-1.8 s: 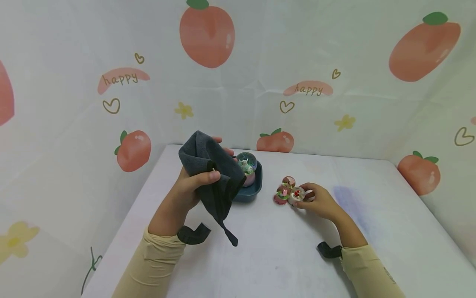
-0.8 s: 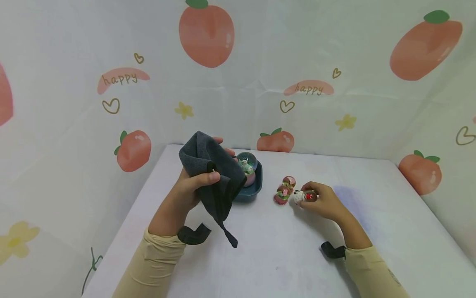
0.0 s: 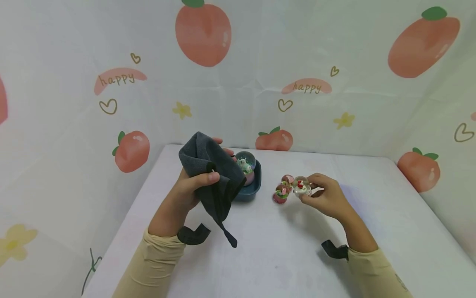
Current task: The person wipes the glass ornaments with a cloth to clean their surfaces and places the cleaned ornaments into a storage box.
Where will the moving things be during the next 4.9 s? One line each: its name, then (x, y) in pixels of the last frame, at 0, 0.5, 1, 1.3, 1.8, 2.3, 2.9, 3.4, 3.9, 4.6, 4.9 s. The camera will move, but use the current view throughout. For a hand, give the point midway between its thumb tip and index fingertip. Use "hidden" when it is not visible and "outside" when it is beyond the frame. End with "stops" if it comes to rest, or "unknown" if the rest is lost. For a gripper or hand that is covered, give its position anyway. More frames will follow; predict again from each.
dark gray cloth: (212, 173) (216, 174) (225, 179) stops
Santa snow globe with white base: (301, 187) (286, 176) (266, 168) (252, 173) (243, 173) (242, 174) (243, 170) (243, 169) (243, 172) stops
left hand: (218, 158) (224, 160) (235, 165) (238, 168) (230, 159) (234, 160) (237, 166) stops
right hand: (300, 193) (287, 181) (269, 173) (257, 175) (246, 176) stops

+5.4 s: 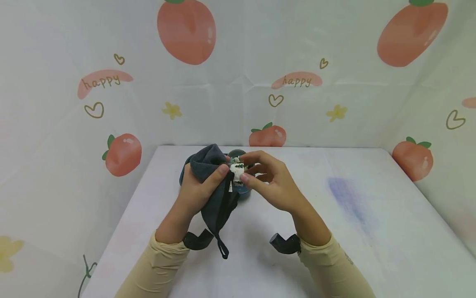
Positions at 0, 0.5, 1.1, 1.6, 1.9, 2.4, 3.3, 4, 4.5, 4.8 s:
Santa snow globe with white base: (233, 171) (233, 171) (235, 172) (235, 170) (235, 172) (233, 170) (238, 176) (251, 165) (259, 161) (258, 168)
right hand: (238, 173) (238, 179) (239, 176) (238, 176) (239, 177) (240, 172) (241, 180) (254, 164) stops

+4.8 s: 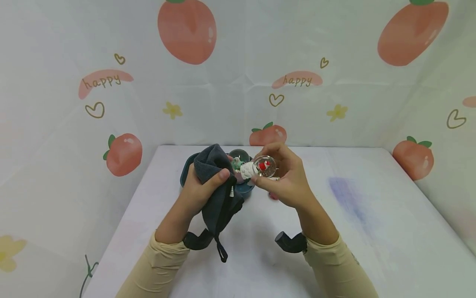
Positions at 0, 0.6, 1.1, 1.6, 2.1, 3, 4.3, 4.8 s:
Santa snow globe with white base: (259, 167) (245, 175) (244, 173) (241, 172) (237, 170) stops
right hand: (255, 166) (242, 178) (241, 175) (244, 172) (240, 174) (240, 175) (239, 178) (241, 171)

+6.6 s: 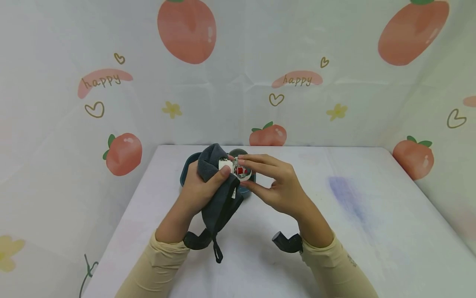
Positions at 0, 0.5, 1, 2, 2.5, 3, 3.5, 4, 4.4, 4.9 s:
dark gray cloth: (216, 184) (217, 184) (218, 184) (218, 185) (215, 182) (196, 174) (185, 172) (187, 173) (185, 172) (182, 172)
Santa snow globe with white base: (236, 169) (239, 170) (240, 170) (240, 168) (240, 166) (234, 163) (227, 175) (233, 183) (227, 182) (219, 182)
left hand: (229, 164) (230, 164) (230, 167) (231, 165) (226, 163) (200, 150) (188, 147) stops
right hand: (238, 176) (243, 168) (240, 178) (241, 174) (243, 170) (241, 164) (229, 173) (232, 181) (227, 181) (215, 181)

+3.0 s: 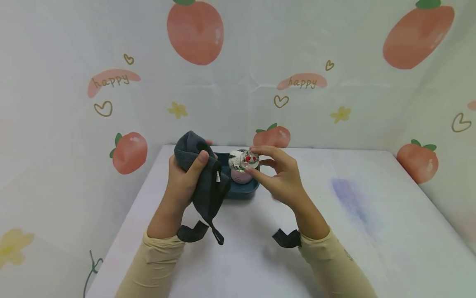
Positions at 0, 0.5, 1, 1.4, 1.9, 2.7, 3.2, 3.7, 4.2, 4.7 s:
dark gray cloth: (204, 172) (193, 170) (194, 171) (193, 170) (190, 170) (191, 169) (194, 170) (197, 171) stops
Santa snow globe with white base: (244, 161) (235, 174) (240, 182) (234, 181) (225, 180) (226, 184) stops
left hand: (207, 149) (196, 146) (198, 146) (197, 145) (195, 146) (196, 146) (200, 147) (203, 149) stops
right hand: (247, 163) (234, 173) (236, 181) (232, 181) (220, 181) (222, 185) (229, 182) (261, 183) (289, 173) (288, 178)

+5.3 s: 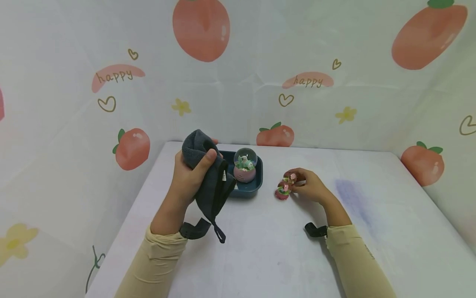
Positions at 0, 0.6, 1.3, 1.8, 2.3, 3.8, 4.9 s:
dark gray cloth: (208, 171) (210, 172) (214, 176) (224, 182) (227, 186) stops
small snow globe with bright pink base: (291, 179) (294, 178) (289, 164) (259, 167) (242, 169) (246, 167) (248, 168)
left hand: (214, 148) (217, 150) (222, 151) (235, 161) (241, 167) stops
right hand: (287, 182) (291, 183) (289, 167) (264, 171) (246, 173) (249, 167) (253, 171)

